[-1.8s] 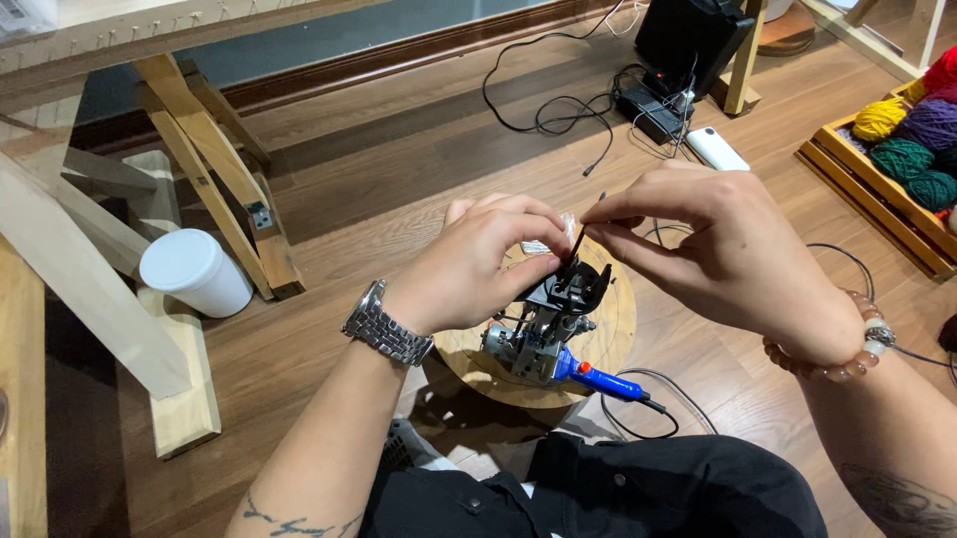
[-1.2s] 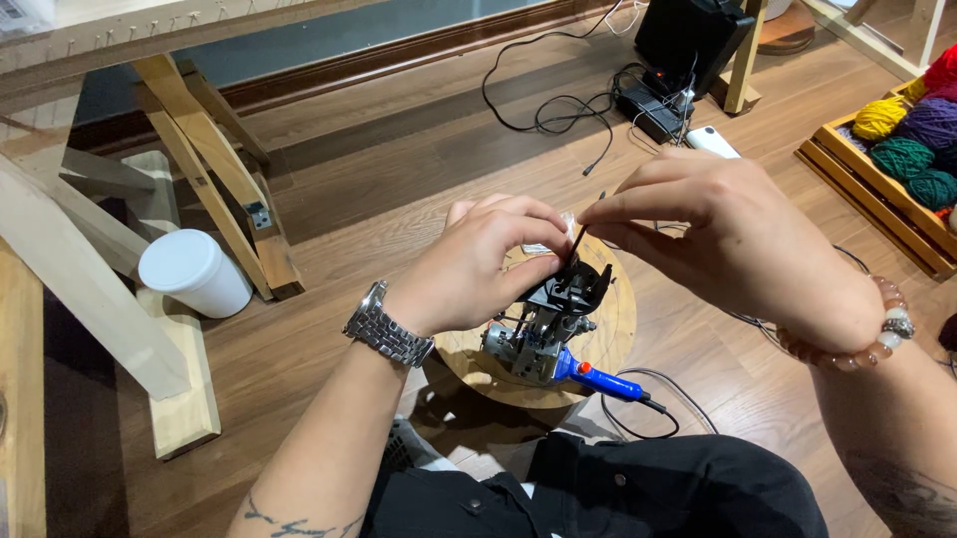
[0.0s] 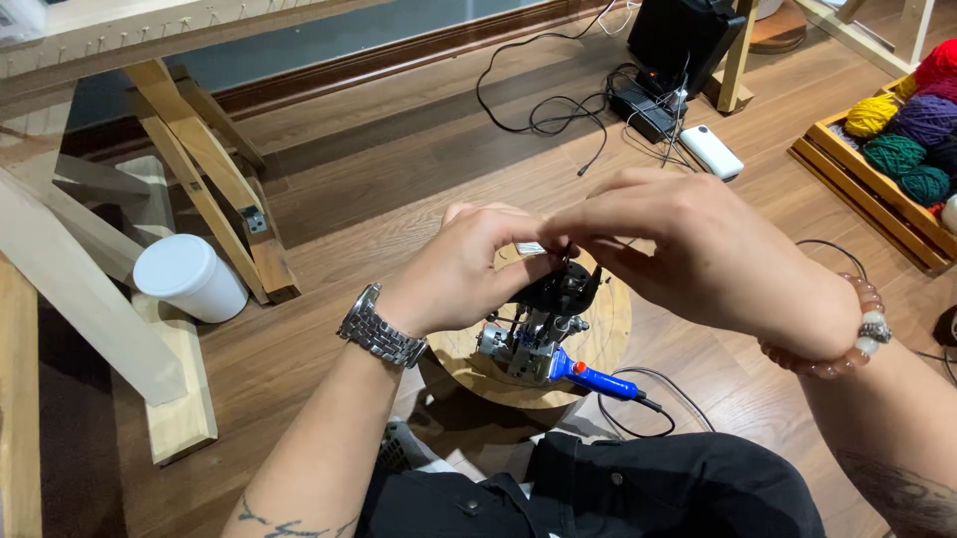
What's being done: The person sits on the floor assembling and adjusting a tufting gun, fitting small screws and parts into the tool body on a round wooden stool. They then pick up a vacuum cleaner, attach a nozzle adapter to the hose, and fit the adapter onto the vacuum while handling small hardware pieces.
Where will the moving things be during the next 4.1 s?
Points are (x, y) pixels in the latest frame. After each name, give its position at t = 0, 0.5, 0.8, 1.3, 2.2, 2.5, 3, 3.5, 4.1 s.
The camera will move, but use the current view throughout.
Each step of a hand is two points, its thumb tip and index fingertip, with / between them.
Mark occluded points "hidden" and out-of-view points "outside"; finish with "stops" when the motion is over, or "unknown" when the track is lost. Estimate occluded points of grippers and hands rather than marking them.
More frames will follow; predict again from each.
right hand: (575, 248)/(544, 233) (583, 253)/(560, 234) (581, 253)/(558, 239) (575, 254)/(543, 234) (576, 259)/(549, 239) (569, 250)/(541, 233) (590, 252)/(549, 232) (577, 252)/(563, 236) (595, 252)/(566, 249)

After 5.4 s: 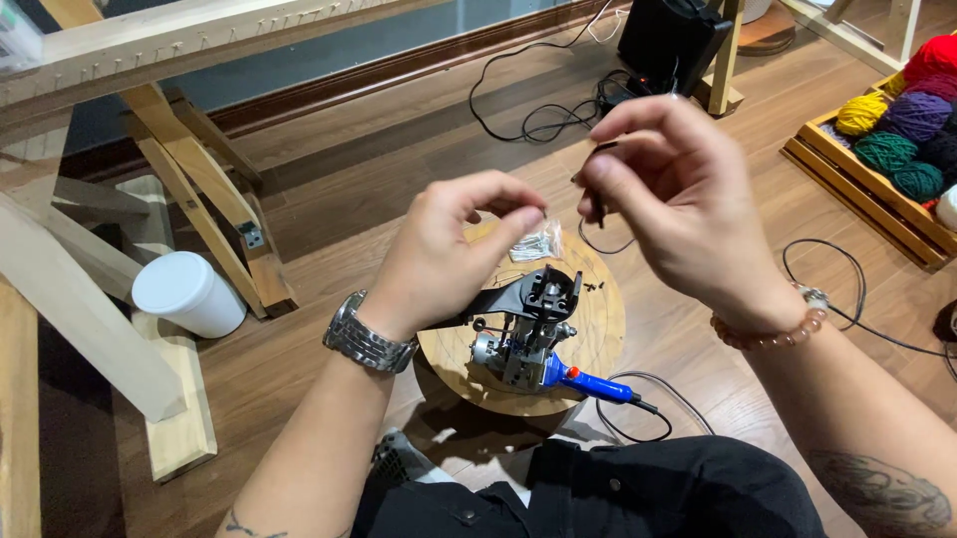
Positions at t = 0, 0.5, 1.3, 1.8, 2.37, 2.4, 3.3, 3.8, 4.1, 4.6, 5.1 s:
black L-shaped hex key: (597, 182) (611, 243) hidden hidden hidden hidden hidden hidden hidden hidden hidden
black tufting gun handle with ring head: (504, 300) (504, 300) (519, 300) (522, 298) (524, 296) (524, 296) (456, 279) (425, 344) (431, 356) (424, 357) (419, 365)
small black screw: (577, 179) (562, 201) (604, 310) (601, 310) (607, 315) (607, 315) (607, 315) hidden hidden hidden hidden
left hand: (537, 212)/(549, 211) (549, 214)/(557, 183) (560, 328)/(562, 264) (561, 324)/(565, 265) (564, 327)/(575, 259) (564, 328)/(575, 258) (519, 295)/(510, 209) (489, 340)/(459, 273) (479, 345)/(468, 285) (463, 351)/(446, 298) (452, 362)/(435, 313)
right hand: (590, 169)/(594, 139) (576, 212)/(565, 208) (619, 306)/(621, 318) (602, 312)/(610, 313) (597, 295)/(595, 300) (595, 294)/(594, 299) (602, 275)/(601, 281) (569, 323)/(574, 320) (564, 325)/(562, 320) (591, 311)/(590, 306) (596, 341)/(597, 338)

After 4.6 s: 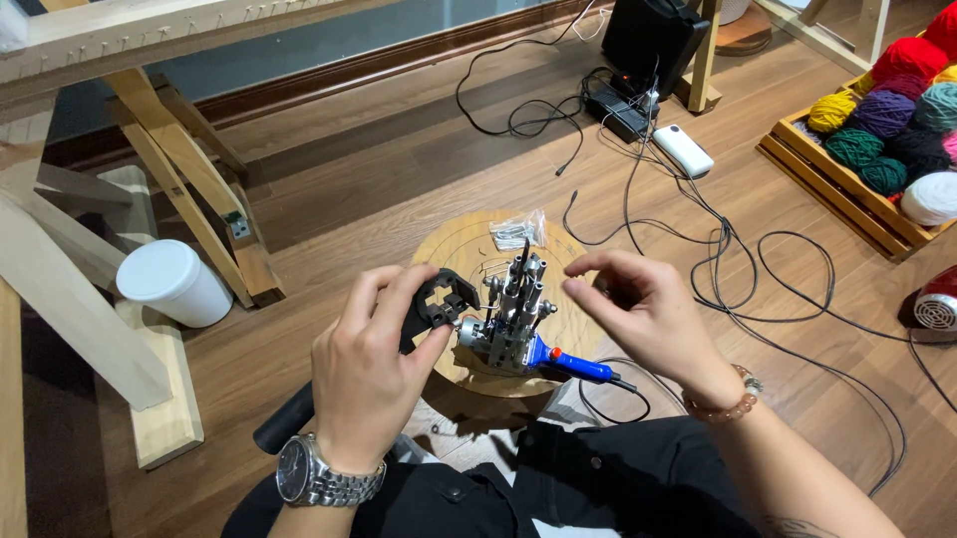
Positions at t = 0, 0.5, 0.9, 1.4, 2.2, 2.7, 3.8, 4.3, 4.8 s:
black tufting gun handle with ring head: (407, 329) (402, 340) (393, 349) (423, 394) (793, 263) (747, 242) (751, 279) (746, 297) (716, 300)
red handheld vacuum with grey hose: (935, 303) (935, 303) (935, 303) (935, 303) (935, 303) outside outside outside outside
left hand: (445, 325)/(429, 273) (435, 338)/(419, 290) (416, 355)/(407, 300) (466, 397)/(449, 342) (812, 281)/(816, 232) (766, 253)/(756, 225) (776, 293)/(765, 257) (776, 315)/(765, 270) (745, 316)/(731, 278)
right hand: (568, 288)/(567, 284) (578, 326)/(579, 323) (549, 332)/(551, 326) (590, 324)/(595, 336) (844, 316)/(851, 317) outside (934, 366)/(926, 382) outside outside

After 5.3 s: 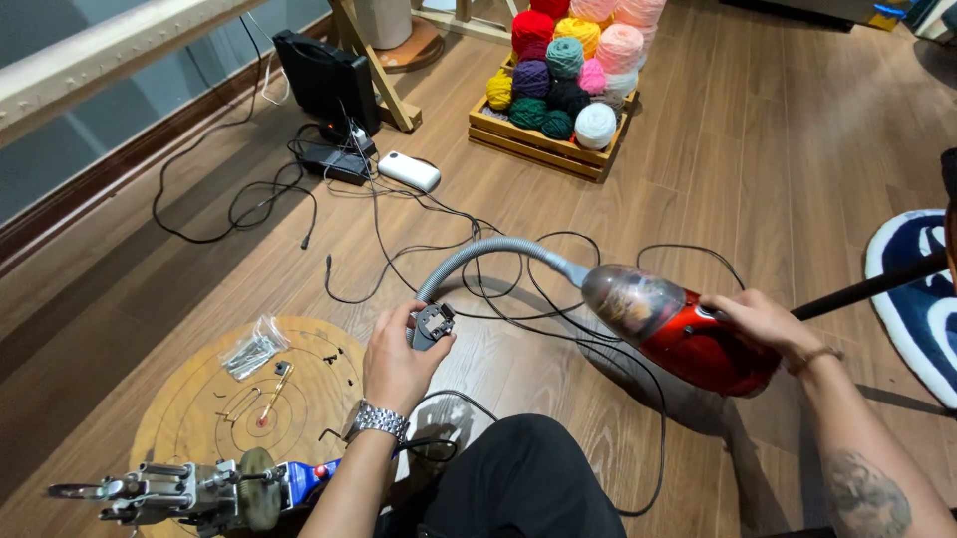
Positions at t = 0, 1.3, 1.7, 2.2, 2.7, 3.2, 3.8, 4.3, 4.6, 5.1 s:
black tufting gun handle with ring head: (423, 336) (342, 339) (341, 337) (331, 375) (339, 370) (353, 318) (359, 308) (368, 315) (374, 320) (360, 323)
red handheld vacuum with grey hose: (680, 329) (635, 315) (635, 315) (627, 311) (624, 311) (621, 311) (623, 312) stops
left hand: (452, 337)/(427, 309) (368, 333)/(333, 311) (361, 335)/(330, 305) (361, 333)/(349, 298) (364, 328)/(346, 300) (360, 329)/(344, 313) (367, 316)/(350, 298) (373, 323)/(364, 300) (388, 326)/(354, 301) (369, 332)/(349, 301)
right hand: (699, 297)/(720, 333) (415, 334)/(438, 345) (380, 328)/(398, 331) (383, 280)/(390, 271) (367, 289)/(386, 284) (368, 289)/(387, 290) (384, 274)/(399, 280) (384, 286)/(397, 288) (393, 276)/(402, 267) (378, 281)/(394, 271)

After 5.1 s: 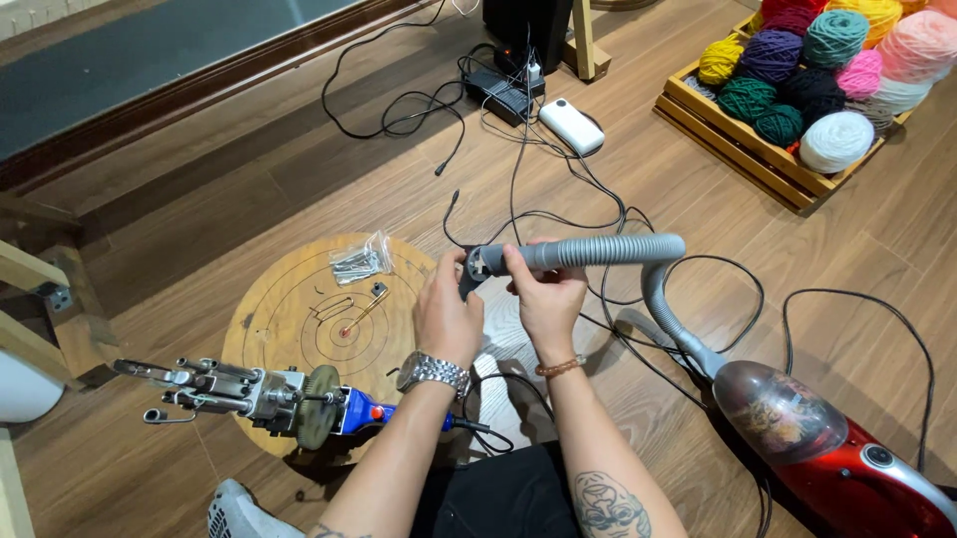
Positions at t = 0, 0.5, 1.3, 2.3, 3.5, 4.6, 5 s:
black tufting gun handle with ring head: (468, 284) (459, 288) (454, 357) (319, 531) outside (130, 530) (121, 531)
red handheld vacuum with grey hose: (828, 447) (823, 447) (808, 458) (793, 451) (831, 491) (783, 447) (775, 442)
left hand: (473, 298)/(465, 256) (464, 301)/(447, 261) (458, 333)/(471, 307) (340, 521)/outside outside (152, 464)/(158, 484) (143, 464)/(154, 485)
right hand: (505, 247)/(525, 243) (478, 264)/(498, 256) (519, 250)/(525, 259) (467, 242)/(475, 261) (487, 333)/(485, 313) (399, 250)/(421, 247) (391, 245)/(415, 240)

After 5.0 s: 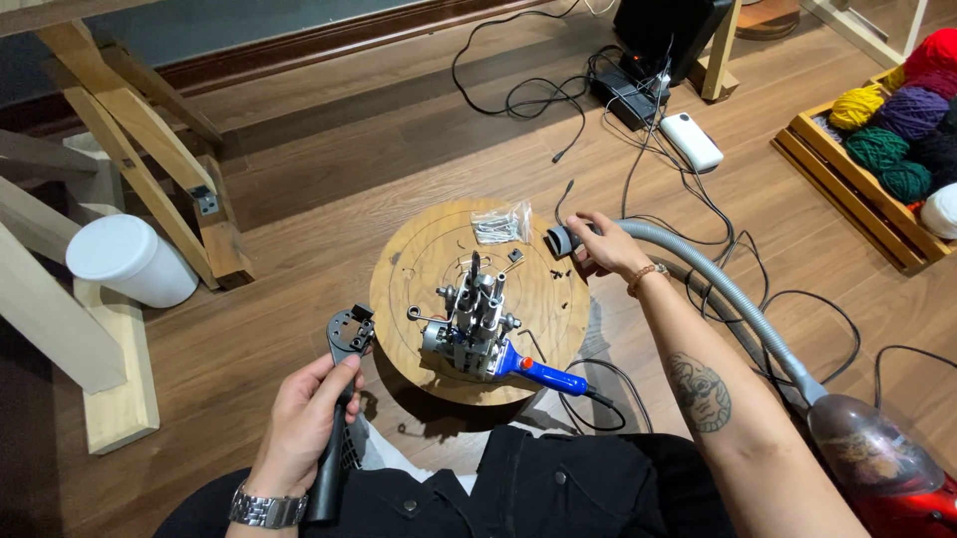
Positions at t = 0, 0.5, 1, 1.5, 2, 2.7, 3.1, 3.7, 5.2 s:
black tufting gun handle with ring head: (338, 411) (203, 417) (8, 497) outside (32, 494) (62, 444) (299, 299) (465, 250) (479, 247)
red handheld vacuum with grey hose: (888, 475) (849, 455) (849, 455) (849, 455) (849, 455) (849, 455) (849, 455) (849, 455) (888, 446)
small dark cleaning brush: hidden hidden hidden hidden outside outside outside (588, 207) (621, 218)
left hand: (357, 359)/(364, 379) (210, 359)/(229, 344) outside/(0, 446) outside/(10, 494) (19, 487)/(34, 483) (66, 415)/(96, 423) (321, 280)/(329, 307) (499, 228)/(504, 237) (508, 236)/(503, 255)
right hand: (567, 215)/(574, 217) (597, 267)/(576, 315) outside outside outside outside outside (582, 217)/(580, 232) (607, 221)/(608, 229)

